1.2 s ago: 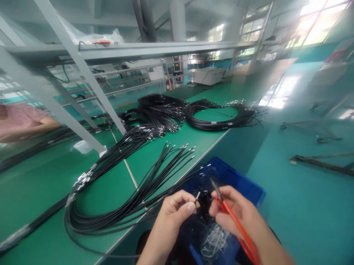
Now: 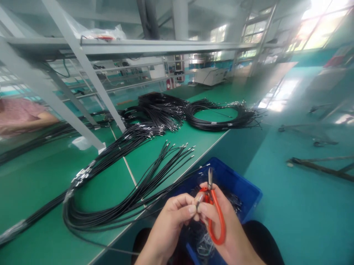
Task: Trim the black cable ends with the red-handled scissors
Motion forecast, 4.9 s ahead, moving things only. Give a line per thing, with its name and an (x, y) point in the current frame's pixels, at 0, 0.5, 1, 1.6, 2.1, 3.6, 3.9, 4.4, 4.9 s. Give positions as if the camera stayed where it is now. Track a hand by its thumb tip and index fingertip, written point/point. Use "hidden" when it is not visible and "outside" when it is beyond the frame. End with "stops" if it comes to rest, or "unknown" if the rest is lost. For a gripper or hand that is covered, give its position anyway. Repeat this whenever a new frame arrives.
red-handled scissors: (212, 206) (217, 207) (210, 208) (218, 225) (216, 223) (236, 212) (235, 208) (230, 208) (223, 213)
black cable: (197, 205) (199, 203) (198, 202) (193, 199) (192, 199) hidden hidden hidden hidden
black cable: hidden hidden hidden hidden hidden (216, 207) (212, 203) (211, 205) (207, 207)
left hand: (198, 207)/(198, 213) (201, 206)/(197, 214) (200, 205)/(199, 211) (192, 202)/(192, 208) (191, 201)/(194, 205) (209, 208)/(217, 209) (207, 207)/(214, 210) (206, 209)/(212, 212) (208, 203)/(208, 209)
right hand: (198, 205)/(203, 188) (201, 200)/(209, 186) (195, 204)/(208, 186) (212, 228)/(201, 223) (203, 234)/(203, 226) (219, 202)/(224, 189) (220, 197)/(225, 186) (217, 196)/(219, 188) (210, 202)/(214, 192)

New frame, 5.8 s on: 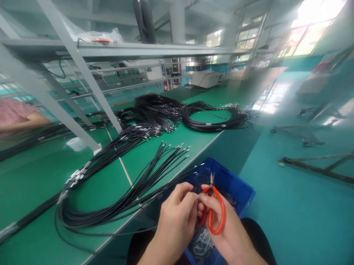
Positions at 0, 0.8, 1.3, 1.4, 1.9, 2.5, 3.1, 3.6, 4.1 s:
red-handled scissors: (213, 205) (211, 200) (202, 201) (201, 203) (204, 221) (203, 218) (208, 220) (209, 218) (219, 205)
black cable: (198, 196) (195, 198) (194, 196) (192, 195) (186, 191) (189, 192) (189, 192) (192, 192) (201, 201)
left hand: (192, 201)/(200, 203) (196, 200)/(198, 206) (196, 200)/(196, 206) (192, 196)/(193, 202) (187, 192)/(188, 192) (189, 195)/(191, 195) (190, 194)/(193, 195) (191, 193)/(195, 196) (197, 204)/(200, 211)
right hand: (202, 193)/(203, 188) (199, 192)/(204, 181) (198, 197)/(198, 184) (200, 200)/(198, 189) (189, 221)/(187, 217) (189, 210)/(189, 210) (196, 217)/(194, 218) (195, 218)/(194, 218) (204, 192)/(208, 186)

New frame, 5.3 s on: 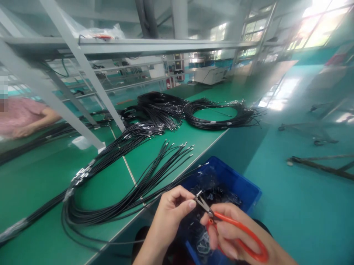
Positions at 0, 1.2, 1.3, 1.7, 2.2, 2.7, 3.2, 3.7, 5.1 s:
red-handled scissors: (226, 223) (241, 213) (242, 212) (259, 201) (239, 210) (235, 208) (220, 211) (221, 208) (218, 207)
black cable: (196, 198) (170, 190) hidden hidden hidden hidden hidden hidden hidden
black cable: hidden hidden hidden (165, 191) (209, 199) (210, 204) (206, 198) (202, 199) (200, 201)
left hand: (197, 201)/(195, 204) (172, 200)/(175, 199) (164, 196)/(168, 197) (165, 194)/(167, 192) (205, 203)/(211, 205) (207, 207)/(212, 213) (205, 200)/(203, 205) (202, 198)/(201, 202) (202, 204)/(200, 209)
right hand: (216, 228)/(203, 221) (223, 206)/(218, 197) (222, 204)/(218, 196) (238, 188)/(238, 181) (220, 197)/(224, 186) (220, 195)/(223, 185) (206, 199)/(210, 190) (207, 197)/(209, 189) (203, 195)/(210, 185)

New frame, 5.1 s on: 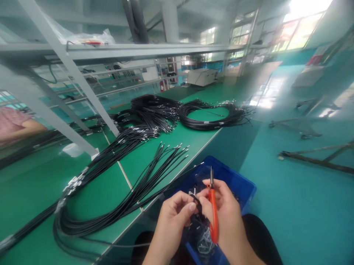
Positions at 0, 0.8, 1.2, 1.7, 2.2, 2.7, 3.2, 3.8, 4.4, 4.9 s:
red-handled scissors: (213, 205) (214, 208) (211, 201) (207, 208) (212, 227) (207, 223) (217, 220) (213, 223) (223, 207) (225, 211)
black cable: (196, 200) (194, 196) (196, 198) (195, 196) (185, 191) (191, 193) (191, 192) (194, 193) (201, 200) (195, 197)
left hand: (197, 203)/(196, 209) (195, 200)/(194, 207) (197, 203)/(197, 210) (196, 201)/(196, 208) (187, 194)/(187, 198) (191, 198)/(193, 199) (192, 195)/(194, 196) (192, 197)/(196, 198) (197, 204)/(200, 209) (193, 201)/(194, 208)
right hand: (198, 194)/(205, 184) (204, 195)/(208, 183) (200, 187)/(205, 177) (203, 197)/(204, 183) (201, 220)/(200, 204) (189, 220)/(191, 214) (196, 218)/(199, 217) (196, 225)/(198, 222) (206, 195)/(211, 187) (206, 207)/(207, 193)

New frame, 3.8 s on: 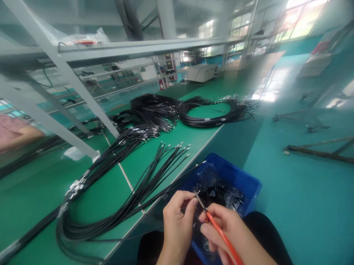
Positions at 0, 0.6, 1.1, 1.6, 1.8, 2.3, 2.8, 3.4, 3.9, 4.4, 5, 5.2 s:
red-handled scissors: (216, 226) (227, 210) (229, 214) (225, 226) (224, 224) (242, 211) (242, 208) (249, 208) (245, 209) (240, 210) (228, 213) (228, 214)
black cable: (196, 195) (203, 202) (197, 199) (195, 202) (195, 203) (185, 197) hidden hidden hidden hidden hidden hidden
black cable: hidden hidden hidden hidden hidden hidden (168, 188) (217, 198) (218, 205) (214, 208) (207, 205) (204, 205)
left hand: (194, 199)/(198, 200) (199, 206)/(202, 212) (195, 204)/(196, 210) (196, 207)/(193, 211) (195, 206)/(192, 210) (186, 204)/(187, 201) (163, 191)/(164, 191) (218, 206)/(216, 208) (218, 212)/(215, 217) (216, 215)/(212, 220) (207, 204)/(208, 210) (204, 202)/(204, 208)
right hand: (199, 228)/(201, 225) (208, 197)/(213, 188) (209, 210)/(209, 194) (215, 236)/(204, 225) (211, 228)/(204, 222) (221, 208)/(218, 200) (222, 197)/(221, 190) (228, 194)/(232, 183) (225, 195)/(230, 185) (221, 195)/(224, 185) (210, 201)/(214, 192) (211, 201)/(215, 191)

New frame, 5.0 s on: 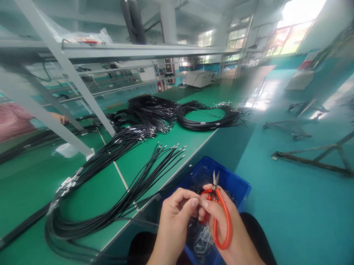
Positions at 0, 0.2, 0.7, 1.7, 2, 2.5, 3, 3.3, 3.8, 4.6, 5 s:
red-handled scissors: (218, 208) (219, 208) (215, 205) (215, 201) (211, 206) (216, 203) (216, 196) (213, 201) (210, 204) (208, 220) (211, 220)
black cable: (200, 200) (197, 200) (194, 196) (196, 200) (196, 199) (195, 195) (194, 195) (195, 195) (195, 196) (193, 193) (194, 193)
left hand: (200, 199)/(201, 205) (197, 198)/(198, 203) (188, 197)/(194, 195) (199, 203)/(198, 211) (199, 203)/(197, 210) (196, 199)/(194, 208) (195, 198)/(192, 205) (198, 198)/(193, 206) (196, 198)/(194, 205) (195, 198)/(195, 198) (196, 198)/(195, 197)
right hand: (203, 196)/(207, 189) (204, 197)/(208, 189) (203, 193)/(204, 187) (200, 190)/(207, 181) (200, 196)/(205, 182) (205, 192)/(209, 180) (200, 185)/(206, 175) (200, 191)/(206, 177) (202, 192)/(205, 182) (192, 219)/(192, 211) (194, 218)/(196, 215)

